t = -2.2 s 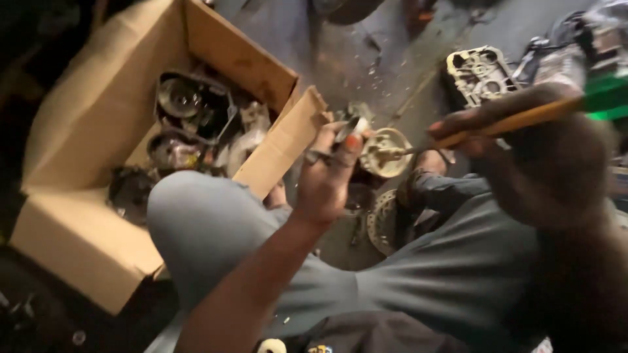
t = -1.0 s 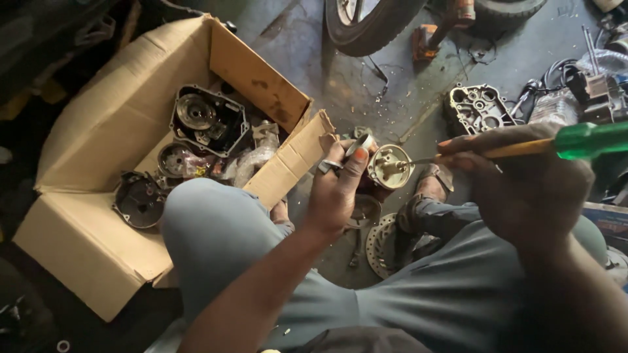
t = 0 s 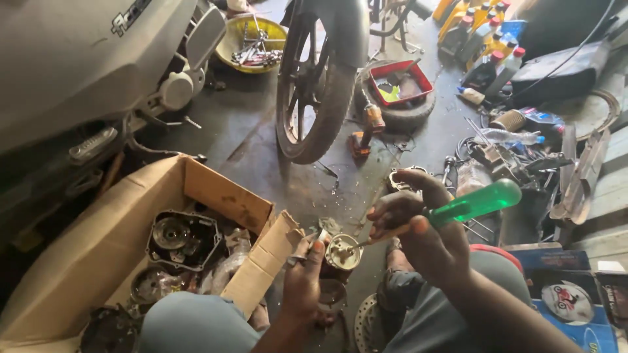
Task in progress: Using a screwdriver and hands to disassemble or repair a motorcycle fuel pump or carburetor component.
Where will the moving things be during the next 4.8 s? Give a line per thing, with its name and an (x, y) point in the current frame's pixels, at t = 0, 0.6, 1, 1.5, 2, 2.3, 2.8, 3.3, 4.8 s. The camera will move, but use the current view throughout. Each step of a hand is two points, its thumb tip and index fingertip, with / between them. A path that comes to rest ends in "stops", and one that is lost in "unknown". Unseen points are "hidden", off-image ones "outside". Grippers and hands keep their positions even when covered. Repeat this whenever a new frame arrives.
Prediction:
metal carburetor body: (332, 248) (292, 227) (261, 234) (236, 247) (240, 286) (242, 280) (245, 279) stops
green-handled screwdriver with yellow shaft: (417, 223) (395, 211) (392, 223) (392, 249) (391, 269) (391, 280) (387, 278) (391, 278) (385, 286)
left hand: (318, 242)/(332, 239) (274, 227)/(287, 220) (245, 232)/(255, 221) (219, 246)/(228, 228) (232, 284)/(236, 266) (239, 280)/(239, 265) (242, 282)/(242, 263) (245, 282)/(242, 264) (249, 286)/(242, 263)
right hand: (419, 224)/(401, 175) (429, 209)/(413, 195) (428, 231)/(417, 218) unknown

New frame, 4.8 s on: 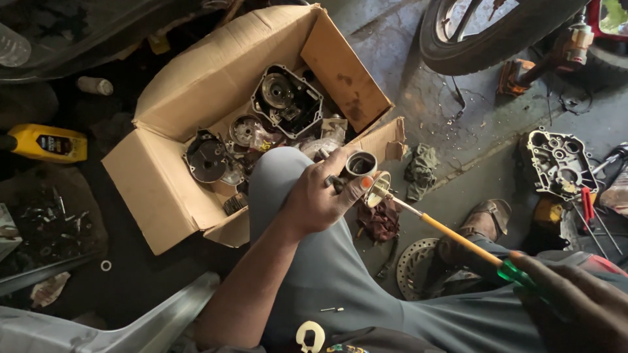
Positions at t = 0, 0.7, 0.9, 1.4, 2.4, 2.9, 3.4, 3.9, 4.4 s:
green-handled screwdriver with yellow shaft: (491, 260) (473, 264) (473, 269) (485, 257) (488, 252) (489, 254) (488, 256) (484, 262) (480, 268)
left hand: (371, 182)/(364, 155) (372, 188)/(365, 158) (373, 188)/(364, 157) (362, 169)/(362, 155) (366, 173)/(366, 157) (367, 175)/(365, 159) (369, 178)/(365, 158) stops
right hand: (516, 290)/(515, 252) (519, 302)/(495, 262) (512, 306)/(491, 265) (511, 290)/(496, 247) (513, 281)/(500, 250) (515, 283)/(500, 250) (513, 284)/(506, 247) (513, 285)/(513, 270) (515, 289)/(510, 275)

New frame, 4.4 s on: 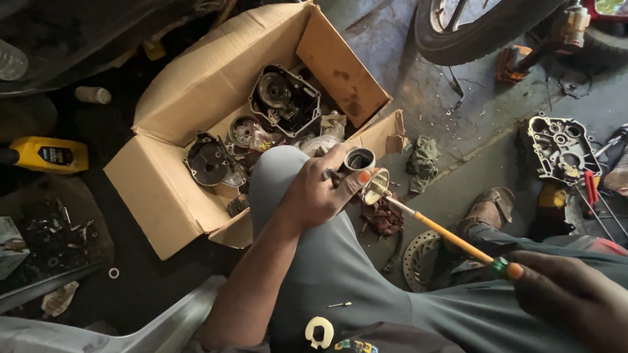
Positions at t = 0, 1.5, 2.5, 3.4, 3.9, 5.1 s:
green-handled screwdriver with yellow shaft: (483, 257) (483, 257) (485, 261) (478, 270) (485, 267) (478, 272)
right hand: (518, 276)/(513, 262) (509, 283)/(503, 251) (513, 285)/(504, 254) (504, 292)/(492, 262) (504, 296)/(503, 268) (494, 287)/(489, 277)

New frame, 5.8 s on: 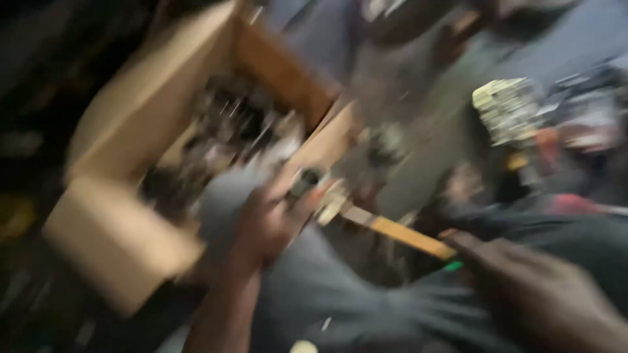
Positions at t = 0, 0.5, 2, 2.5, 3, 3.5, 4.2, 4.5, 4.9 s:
metal carburetor body: (316, 192) (316, 200) (323, 192) (317, 179) stops
green-handled screwdriver with yellow shaft: (439, 250) (426, 264) (435, 251) (455, 230) (451, 228) (457, 232) stops
left hand: (317, 194)/(314, 170) (318, 196)/(317, 177) (322, 196)/(315, 173) (320, 179)/(315, 160) (321, 180)/(317, 161) stops
right hand: (479, 283)/(455, 237) (460, 291)/(445, 256) (467, 288)/(450, 249) (482, 253)/(469, 220) (474, 248)/(462, 219) (477, 257)/(464, 226) (486, 260)/(467, 230) (482, 262)/(470, 233) (486, 263)/(474, 232)

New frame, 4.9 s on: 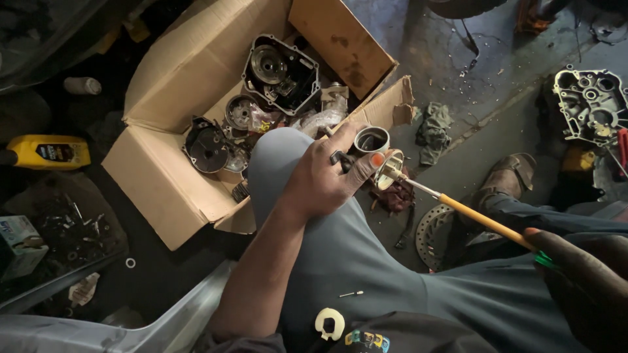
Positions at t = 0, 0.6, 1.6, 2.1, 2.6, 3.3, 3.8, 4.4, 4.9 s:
metal carburetor body: (376, 156) (375, 156) (369, 157) (366, 156) (486, 232) (585, 308) (450, 160) (456, 168) (442, 162)
green-handled screwdriver with yellow shaft: (517, 238) (516, 238) (497, 237) (506, 231) (542, 206) (619, 152) (504, 246) (484, 245) (536, 234)
left hand: (383, 158)/(375, 134) (380, 160)/(374, 134) (377, 161)/(369, 136) (370, 159)/(362, 130) (501, 251)/(461, 179) (610, 303)/(556, 226) (459, 165)/(440, 125) (466, 176)/(451, 132) (449, 172)/(433, 123)
right hand: (538, 275)/(533, 240) (538, 274)/(532, 239) (535, 275)/(507, 240) (545, 266)/(530, 231) unknown

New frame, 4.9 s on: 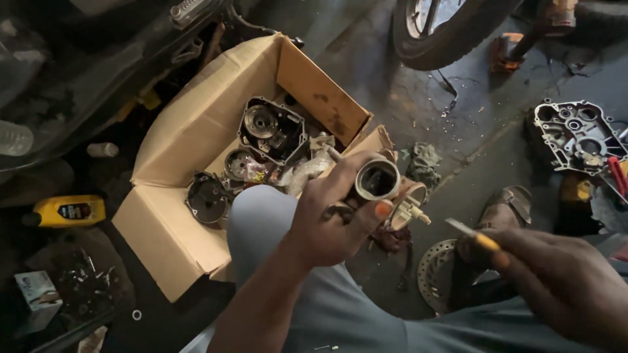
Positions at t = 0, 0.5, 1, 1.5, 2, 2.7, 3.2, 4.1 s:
metal carburetor body: (387, 194) (384, 187) (392, 186) (392, 190) (384, 190) (400, 207) (394, 174) hidden
green-handled screwdriver with yellow shaft: (505, 255) (467, 244) (454, 250) (453, 252) (516, 218) (512, 214) (448, 228) outside
left hand: (387, 204)/(381, 160) (396, 199)/(380, 149) (403, 200)/(381, 148) (401, 202)/(383, 152) (383, 197)/(378, 160) (374, 195)/(398, 173) (360, 162)/(384, 154) (338, 140)/(346, 144)
right hand: (498, 255)/(478, 241) (455, 255)/(435, 207) (450, 258)/(429, 212) (444, 259)/(423, 214) (503, 233)/(502, 201) (502, 222)/(488, 204) (426, 236)/(426, 221) outside/(317, 352)

